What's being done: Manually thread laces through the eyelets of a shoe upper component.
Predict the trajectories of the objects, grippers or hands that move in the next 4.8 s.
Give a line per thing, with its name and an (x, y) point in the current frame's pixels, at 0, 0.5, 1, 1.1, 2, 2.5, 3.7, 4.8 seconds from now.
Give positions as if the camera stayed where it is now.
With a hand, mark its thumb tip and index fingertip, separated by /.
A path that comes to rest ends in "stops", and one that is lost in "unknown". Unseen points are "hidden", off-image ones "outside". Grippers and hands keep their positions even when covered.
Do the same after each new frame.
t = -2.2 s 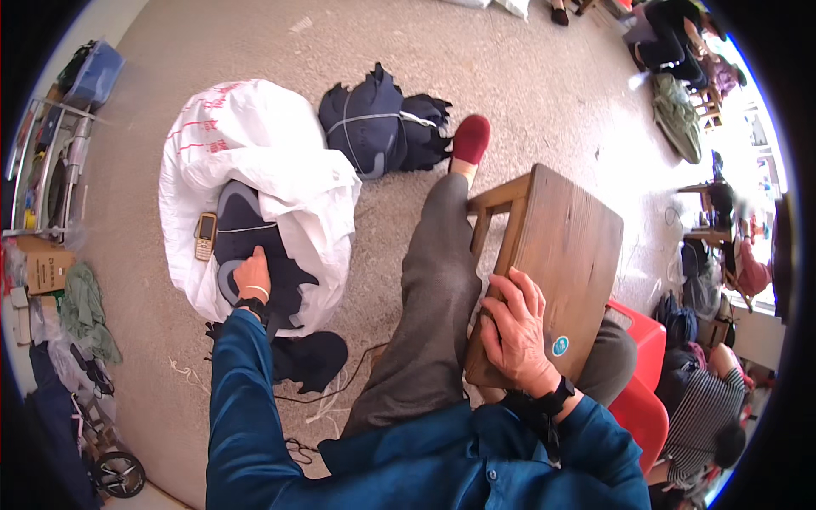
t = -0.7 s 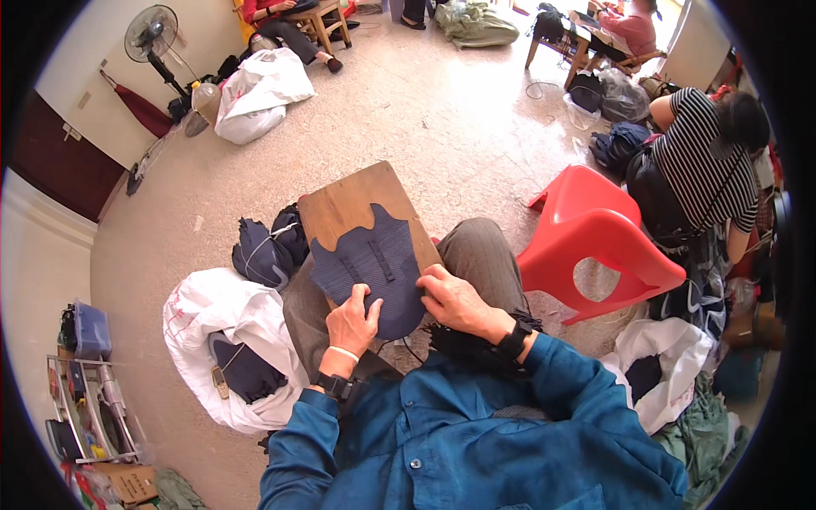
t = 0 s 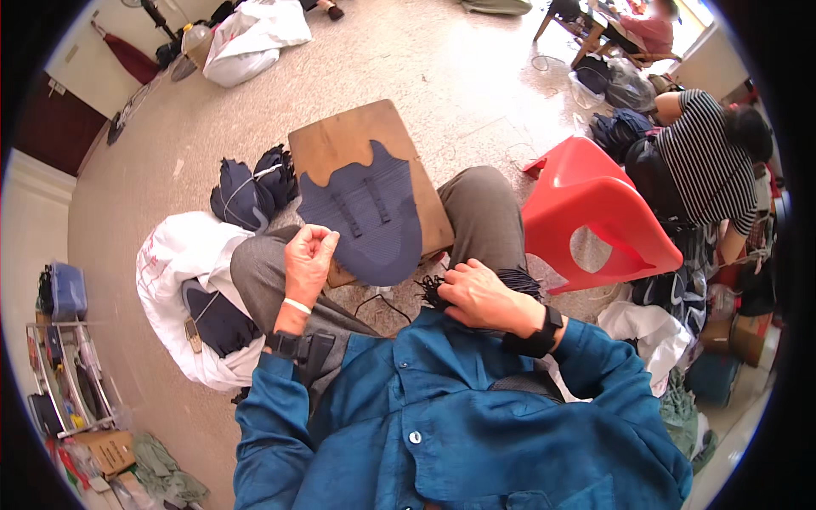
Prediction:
bundle of dark laces: (479, 289) (476, 290) (491, 295) (492, 296) (486, 299) (497, 289) (521, 290) (493, 279)
single dark lace: hidden hidden hidden hidden hidden hidden (562, 277) (457, 269)
left hand: (336, 233)/(333, 237) (435, 296)/(437, 286) (442, 291)/(445, 281) (446, 292)/(449, 283) (436, 307)/(434, 299) (461, 304)/(462, 282) (498, 310)/(493, 281) (419, 285)/(412, 294)
right hand: (448, 317)/(450, 298) (452, 290)/(446, 280) (520, 274)/(514, 267) (517, 283)/(511, 275) (523, 307)/(517, 279) (534, 256)/(530, 235) (592, 270)/(583, 268) (500, 254)/(496, 274)

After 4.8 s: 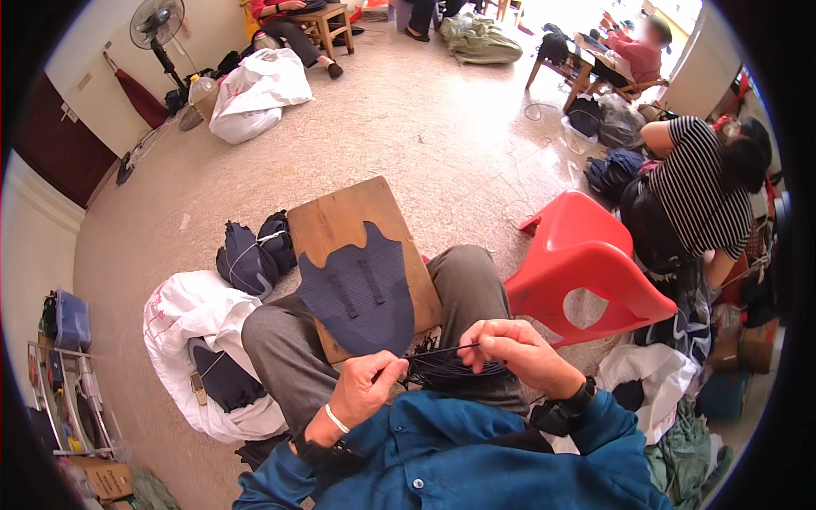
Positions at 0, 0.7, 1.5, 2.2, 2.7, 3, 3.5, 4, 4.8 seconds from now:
single dark lace: (441, 351) (411, 335) (387, 334) (385, 340) (382, 350) (382, 351) (382, 352) (386, 356) (392, 362)
left hand: (407, 364)/(401, 371) (357, 321)/(376, 319) (372, 331)/(381, 315) (368, 349)/(368, 341) (376, 356)/(376, 350) (376, 357)/(375, 351) (377, 358)/(376, 352) (378, 358)/(379, 355) (383, 363)/(383, 358)
right hand: (480, 337)/(477, 355) (421, 333)/(412, 332) (377, 346)/(379, 344) (399, 338)/(392, 334) (388, 350)/(387, 347) (388, 349)/(388, 346) (391, 352)/(390, 348) (394, 356)/(392, 349) (402, 360)/(405, 355)

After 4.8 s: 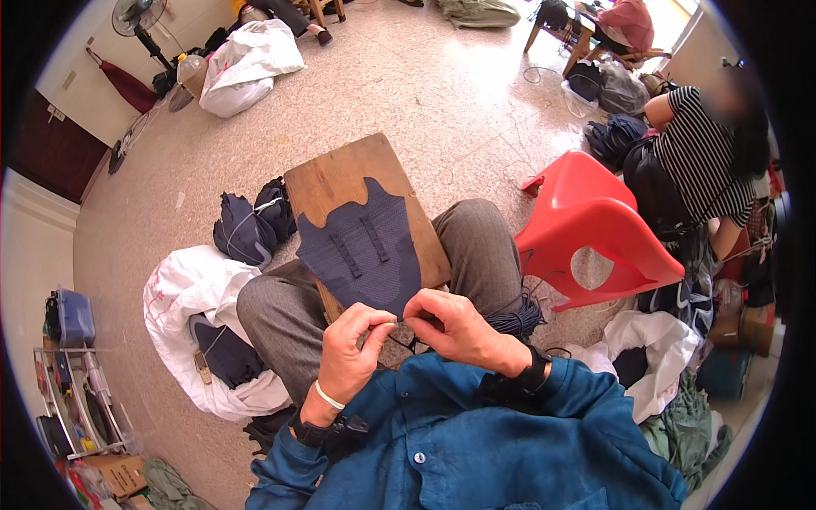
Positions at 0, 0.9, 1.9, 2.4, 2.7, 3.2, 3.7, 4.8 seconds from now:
single dark lace: (400, 323) (403, 325) (399, 314) (436, 267) (444, 294) (420, 295) (348, 278) (364, 295)
left hand: (390, 324)/(391, 319) (394, 329)/(395, 321) (393, 313)/(393, 308) (424, 319)/(437, 327) (375, 275)/(386, 289) (316, 285)/(341, 303) (374, 287)/(382, 310) (336, 302)/(337, 290)
right hand: (411, 320)/(414, 314) (411, 326)/(416, 320) (409, 315)/(406, 306) (433, 220)/(416, 223) (526, 243)/(509, 242) (553, 242)/(545, 236) (365, 224)/(360, 211) (367, 294)/(364, 291)

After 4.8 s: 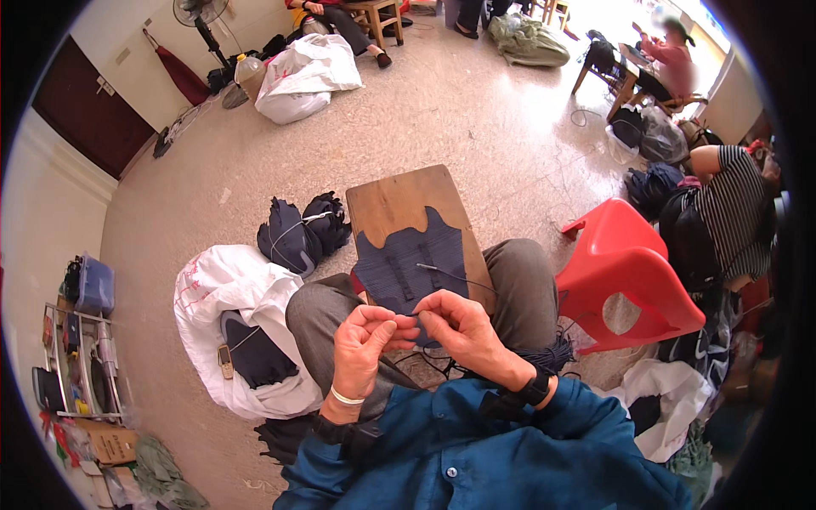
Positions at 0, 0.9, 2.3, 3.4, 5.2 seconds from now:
single dark lace: (418, 316) (409, 323) (407, 334) (409, 329) (331, 303)
left hand: (390, 319)/(391, 308) (399, 328)/(397, 322) (393, 335)/(393, 330) (400, 333)/(402, 327) (148, 231)/(158, 215)
right hand: (422, 315)/(419, 312) (418, 320)/(417, 314) (416, 334)/(416, 325) (418, 330)/(419, 327) (504, 281)/(496, 279)

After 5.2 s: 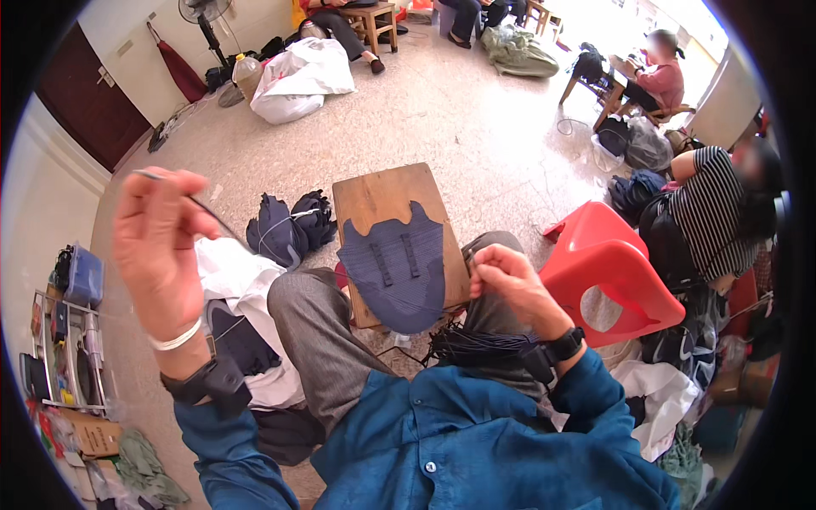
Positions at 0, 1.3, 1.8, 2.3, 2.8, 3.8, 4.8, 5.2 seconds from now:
single dark lace: (312, 268) (386, 288) (385, 285) (395, 279) (413, 281) (412, 279) (415, 278) (404, 279)
left hand: (161, 186)/(171, 175) (369, 290)/(366, 288) (370, 289)/(366, 286) (376, 292)/(371, 289) (405, 289)/(401, 277) stops
right hand: (477, 265)/(469, 264) (408, 291)/(393, 276) (403, 292)/(392, 279) (414, 277)/(414, 274) (425, 280)/(427, 278) (423, 281)/(423, 279) (425, 279)/(423, 273) (418, 280)/(412, 275)

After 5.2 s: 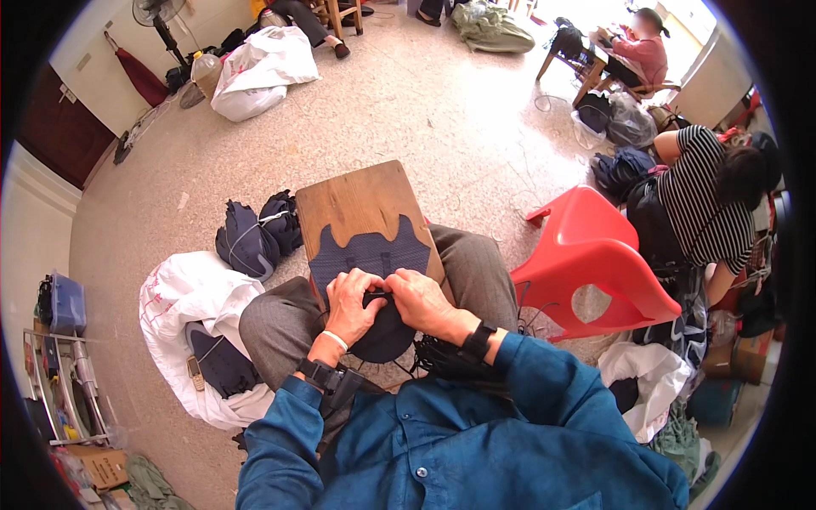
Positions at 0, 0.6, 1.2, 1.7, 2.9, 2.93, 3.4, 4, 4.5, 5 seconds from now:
single dark lace: (384, 292) (393, 295) (390, 295) (379, 295) (367, 301) stops
left hand: (383, 301)/(381, 286) (373, 293)/(375, 289) (379, 297)/(379, 296) (357, 296)/(357, 292) (356, 305)/(358, 299) stops
right hand: (399, 292)/(393, 287) (406, 294)/(404, 283) (402, 290)/(406, 289) (407, 286)/(406, 286) (376, 288)/(375, 283) (378, 290)/(376, 286) (376, 300)/(374, 296) (377, 303)/(377, 300) stops

